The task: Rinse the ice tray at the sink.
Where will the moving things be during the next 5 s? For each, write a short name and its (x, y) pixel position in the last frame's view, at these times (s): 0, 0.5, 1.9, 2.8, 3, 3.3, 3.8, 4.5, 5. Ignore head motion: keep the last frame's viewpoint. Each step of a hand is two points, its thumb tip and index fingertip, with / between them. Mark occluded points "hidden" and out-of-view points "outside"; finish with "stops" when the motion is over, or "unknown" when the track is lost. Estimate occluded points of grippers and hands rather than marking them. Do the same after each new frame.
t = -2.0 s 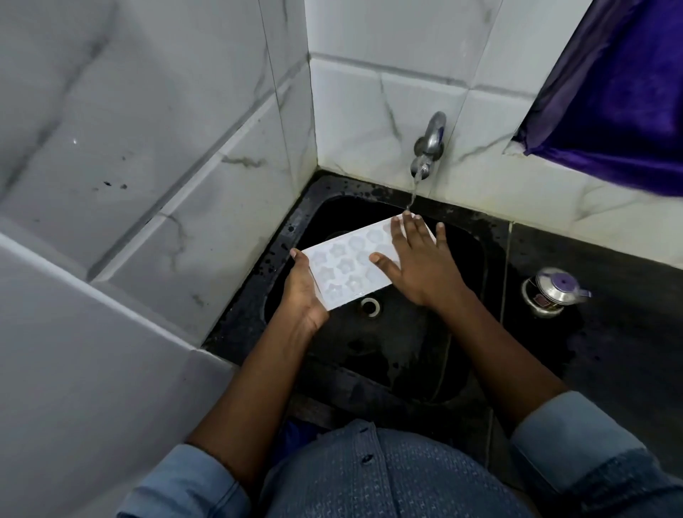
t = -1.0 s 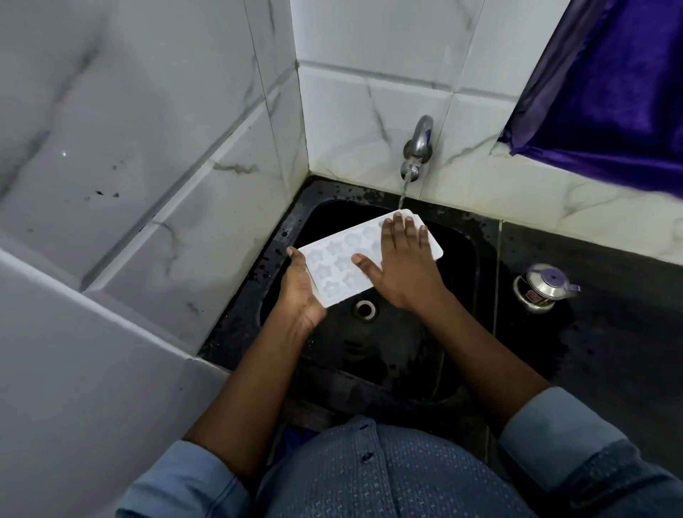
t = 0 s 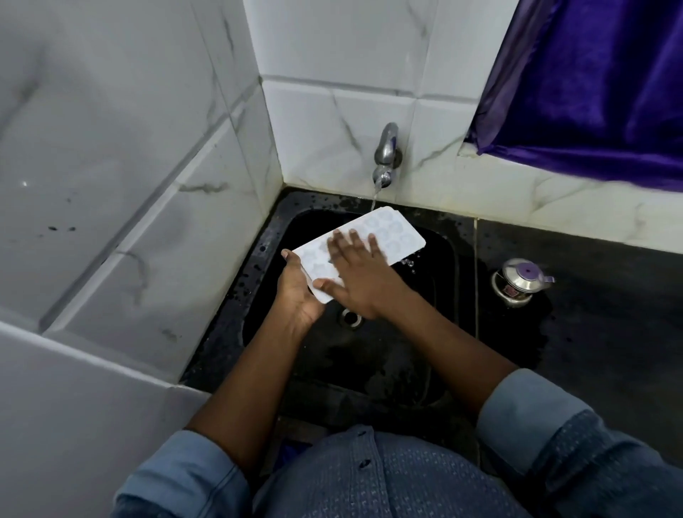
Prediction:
white ice tray: (357, 252) (373, 230) (343, 262) (341, 275) (344, 269) (347, 258) (344, 241) (347, 231) (356, 261)
left hand: (286, 246)/(331, 249) (307, 228)/(349, 230) (273, 258)/(317, 260) (261, 251)/(311, 257) (259, 248)/(310, 256) (263, 244)/(308, 254) (261, 219)/(305, 231) (271, 212)/(307, 220) (284, 280)/(281, 242)
right hand: (317, 280)/(332, 238) (367, 226)/(382, 198) (300, 306)/(299, 263) (391, 231)/(377, 255) (413, 213)/(383, 243) (420, 204)/(385, 228) (419, 191)/(384, 207) (426, 212)/(405, 207) (438, 234)/(418, 240)

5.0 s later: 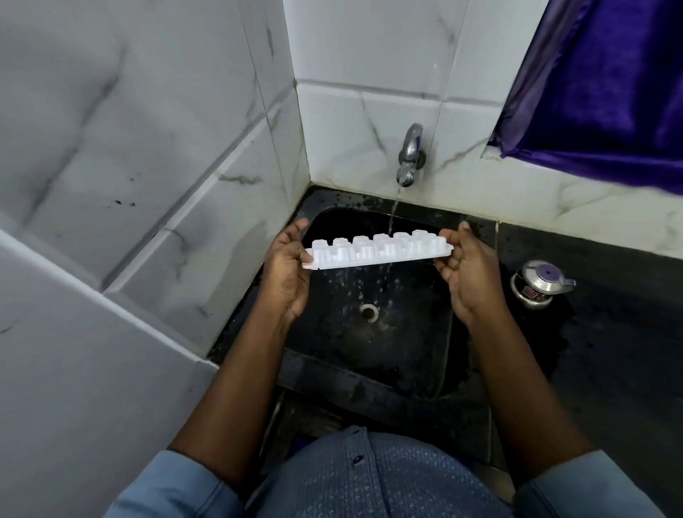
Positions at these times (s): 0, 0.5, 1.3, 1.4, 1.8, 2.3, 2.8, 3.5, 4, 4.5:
white ice tray: (377, 250) (385, 265) (381, 270) (380, 269) (385, 256) (390, 253) (436, 218) (363, 221) (374, 225) (426, 229)
left hand: (310, 263)/(308, 228) (317, 271)/(314, 237) (321, 263)/(306, 264) (319, 262)/(306, 261) (315, 259)/(309, 248) (335, 257)/(336, 246) (381, 225)/(385, 202) (310, 220)/(313, 214) (320, 216)/(324, 212) (372, 207)/(378, 208)
right hand: (458, 227)/(438, 234) (450, 247)/(438, 248) (440, 261)/(442, 243) (439, 261)/(441, 242) (442, 256)/(448, 236) (439, 252)/(445, 234) (483, 232)/(492, 216) (406, 231)/(416, 215) (418, 236)/(429, 219) (469, 248)/(483, 230)

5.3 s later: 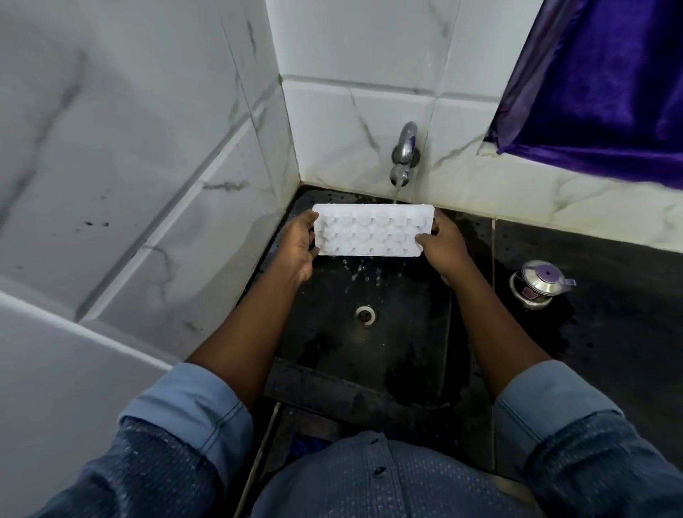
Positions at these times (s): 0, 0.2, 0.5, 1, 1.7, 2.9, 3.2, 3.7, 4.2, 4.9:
white ice tray: (372, 230) (368, 231) (370, 248) (384, 267) (381, 236) (371, 248) (374, 251) (381, 250) (371, 262) (349, 276)
left hand: (319, 215)/(323, 213) (305, 220)/(313, 222) (308, 239)/(303, 236) (319, 278)/(310, 261) (306, 249)/(304, 235) (287, 253)/(297, 239) (292, 259)/(294, 251) (290, 261)/(298, 251) (306, 261)/(316, 259) (276, 271)/(285, 271)
right hand: (419, 241)/(415, 216) (414, 228)/(418, 217) (428, 238)/(428, 240) (447, 282)/(457, 253) (442, 275)/(441, 229) (445, 271)/(451, 245) (454, 277)/(459, 241) (468, 278)/(465, 248) (438, 261)/(440, 265) (395, 179)/(395, 178)

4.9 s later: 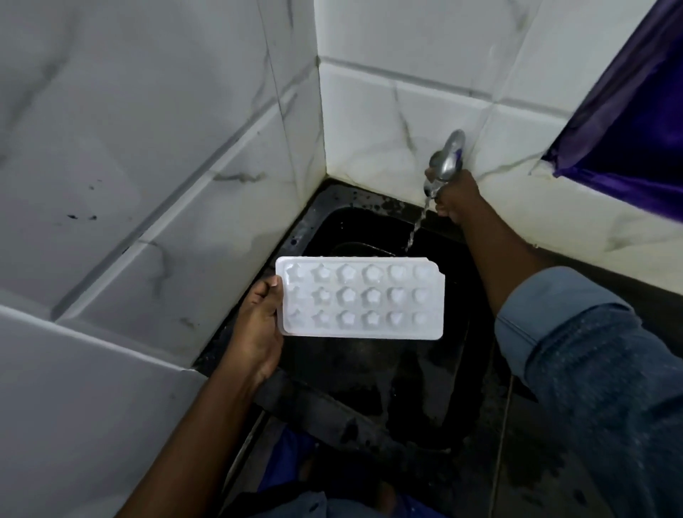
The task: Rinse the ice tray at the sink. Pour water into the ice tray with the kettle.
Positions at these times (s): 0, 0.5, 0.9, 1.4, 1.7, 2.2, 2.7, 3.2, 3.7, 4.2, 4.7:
white ice tray: (361, 297) (352, 292) (355, 295) (400, 315) (423, 332) (435, 335) (465, 349) (472, 365) (472, 373) (474, 367) (466, 358)
left hand: (281, 281)/(292, 280) (271, 277)/(286, 276) (279, 280)/(293, 285) (306, 282)/(329, 287) (323, 315)/(336, 299) (373, 288)/(396, 310) (399, 289)/(424, 312) (416, 300)/(438, 324) (416, 311)/(439, 332) (418, 311)/(443, 328) (409, 308)/(432, 321)
right hand: (429, 190)/(429, 187) (439, 184)/(427, 195) (470, 252)/(456, 257) (483, 325)/(469, 325) (529, 341)/(496, 328) (543, 332)/(502, 323) (621, 366)/(608, 380) (671, 345)/(639, 347) (626, 324)/(625, 338) (621, 314)/(617, 346) (610, 320)/(604, 357)

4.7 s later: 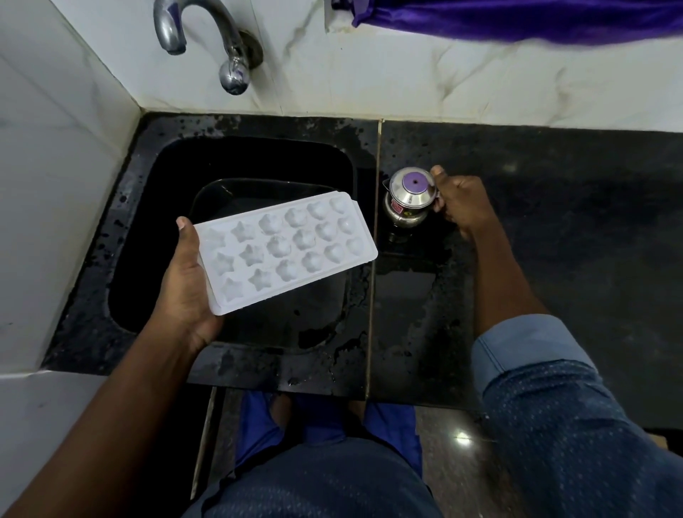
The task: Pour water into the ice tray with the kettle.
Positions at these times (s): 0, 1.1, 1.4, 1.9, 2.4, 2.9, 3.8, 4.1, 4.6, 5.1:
white ice tray: (286, 251) (289, 255) (279, 251) (253, 252) (225, 260) (221, 265) (232, 272) stops
small steel kettle: (410, 197) (405, 194) (409, 157) (349, 155) (308, 163) (301, 181) (304, 198) (304, 199) (298, 196) (287, 194)
left hand: (185, 218)/(243, 226) (184, 224)/(244, 232) (165, 219)/(228, 229) (119, 207)/(198, 220) (68, 215)/(159, 219) (63, 219)/(156, 225) (79, 226)/(170, 235) (79, 224)/(170, 234) (77, 226)/(169, 234) (83, 225)/(173, 235)
right hand: (437, 167)/(439, 205) (428, 179)/(430, 204) (442, 128)/(442, 164) (394, 78)/(420, 142) (331, 90)/(405, 137) (307, 120)/(377, 154) (297, 147)/(374, 165) (295, 151)/(379, 157) (285, 146)/(369, 154) (274, 147)/(358, 149)

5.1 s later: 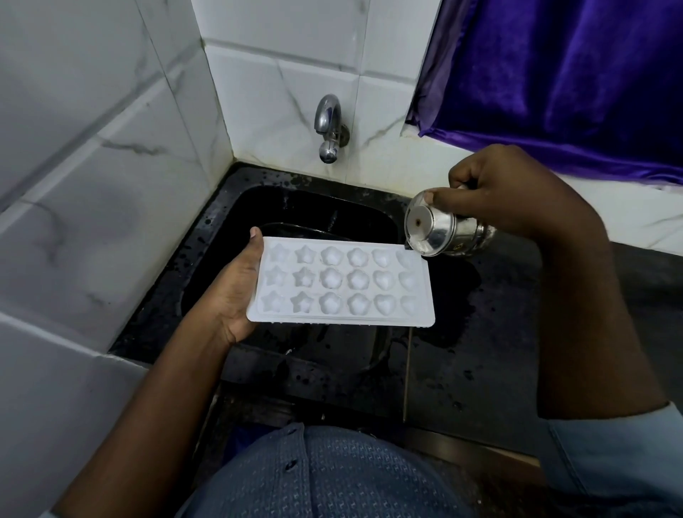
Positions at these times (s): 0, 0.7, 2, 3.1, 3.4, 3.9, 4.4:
white ice tray: (343, 281) (344, 284) (347, 290) (351, 296) stops
small steel kettle: (447, 223) (436, 220) (409, 219) (379, 221) (376, 222) (363, 219) (348, 218)
left hand: (256, 228)/(300, 248) (258, 228)/(301, 250) (259, 234)/(304, 256) (263, 237)/(307, 261) (264, 239)/(310, 264) stops
right hand: (428, 199)/(477, 208) (417, 194)/(472, 199) (386, 189)/(441, 195) (356, 191)/(405, 196) (351, 194)/(402, 197) (337, 188)/(387, 192) (321, 189)/(367, 194)

